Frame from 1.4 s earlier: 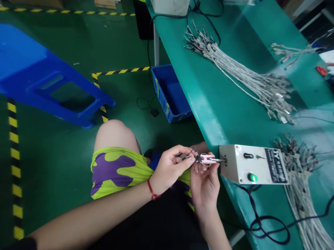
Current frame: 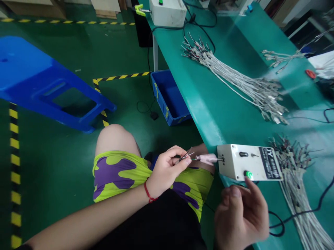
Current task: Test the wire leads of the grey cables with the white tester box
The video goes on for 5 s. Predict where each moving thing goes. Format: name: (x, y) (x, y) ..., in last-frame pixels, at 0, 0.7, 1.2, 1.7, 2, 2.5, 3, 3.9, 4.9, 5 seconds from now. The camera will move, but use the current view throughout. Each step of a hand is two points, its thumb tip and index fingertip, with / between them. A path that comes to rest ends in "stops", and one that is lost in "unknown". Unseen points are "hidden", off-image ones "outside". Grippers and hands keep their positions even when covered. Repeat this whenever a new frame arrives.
grey cable with wire leads: (182, 158) (191, 179) (190, 175) (183, 162) (181, 157) (184, 156) stops
left hand: (192, 159)/(189, 161) (199, 185)/(199, 187) (197, 177)/(194, 179) (194, 163)/(191, 164) (193, 156)/(190, 158) (194, 156)/(192, 156) (193, 156)/(192, 154) (195, 158)/(194, 155) stops
right hand: (230, 185)/(244, 179) (200, 175)/(200, 175) (197, 183)/(198, 182) (211, 167)/(204, 168) (213, 164)/(203, 168) (215, 162)/(207, 160) (214, 159)/(208, 157) (214, 159)/(208, 156) (213, 180)/(223, 175) (226, 185)/(250, 182)

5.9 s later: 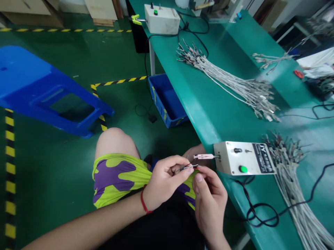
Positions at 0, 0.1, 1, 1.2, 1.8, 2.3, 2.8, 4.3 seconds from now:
grey cable with wire leads: (185, 167) (186, 169) (185, 168) (182, 163) (181, 154) (183, 154) (183, 155) (180, 160)
left hand: (194, 169)/(191, 170) (195, 173)/(192, 174) (195, 171)/(192, 172) (191, 163)/(189, 165) (190, 153)/(188, 155) (193, 154)/(191, 154) (194, 155)/(192, 154) (190, 160)/(189, 162)
right hand: (198, 178)/(199, 170) (197, 175)/(197, 170) (198, 176)/(196, 173) (201, 168)/(198, 168) (212, 158)/(205, 153) (213, 155)/(206, 154) (212, 155)/(205, 153) (205, 178)/(208, 169)

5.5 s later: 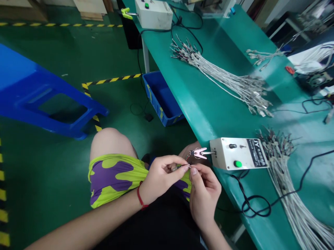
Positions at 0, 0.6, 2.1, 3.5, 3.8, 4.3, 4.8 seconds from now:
grey cable with wire leads: (180, 166) (177, 153) (180, 154) (177, 160) (180, 172) (185, 175) (183, 175)
left hand: (190, 168)/(189, 168) (187, 150)/(186, 152) (189, 153)/(188, 153) (188, 159)/(187, 161) (189, 171)/(189, 173) (188, 175)/(185, 174) (187, 174)/(187, 174)
right hand: (192, 171)/(194, 168) (205, 157)/(200, 153) (206, 156)/(202, 150) unknown

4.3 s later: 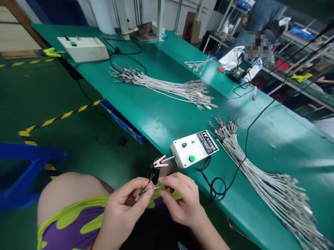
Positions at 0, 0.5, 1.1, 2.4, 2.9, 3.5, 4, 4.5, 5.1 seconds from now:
grey cable with wire leads: (143, 191) (142, 192) (134, 174) (138, 171) (141, 170) (141, 171) (141, 172) (139, 173) (132, 178)
left hand: (150, 189)/(150, 189) (150, 188)/(150, 188) (143, 167)/(145, 167) (145, 168)/(148, 164) (148, 167)/(150, 164) (149, 167)/(150, 164) (148, 167)/(150, 165) (147, 168)/(149, 166) (141, 173)/(143, 173)
right hand: (161, 192)/(157, 183) (161, 194)/(152, 185) (163, 166)/(158, 165) (168, 156)/(162, 160) (168, 157)/(164, 159) (168, 158)/(162, 158) (164, 177)/(170, 169) (181, 169)/(196, 156) (182, 172)/(194, 161)

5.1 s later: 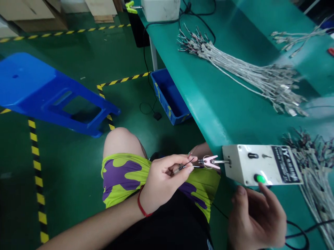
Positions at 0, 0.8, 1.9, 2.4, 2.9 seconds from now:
grey cable with wire leads: (181, 167) (197, 211) (191, 222) (199, 215) (198, 211)
left hand: (192, 167)/(193, 167) (201, 219)/(206, 226) (203, 235)/(206, 239) (207, 224)/(210, 229) (204, 219)/(207, 226)
right hand: (235, 187)/(260, 185) (209, 219)/(209, 223) (211, 230)/(211, 229) (215, 226)/(215, 230) (213, 224)/(214, 229)

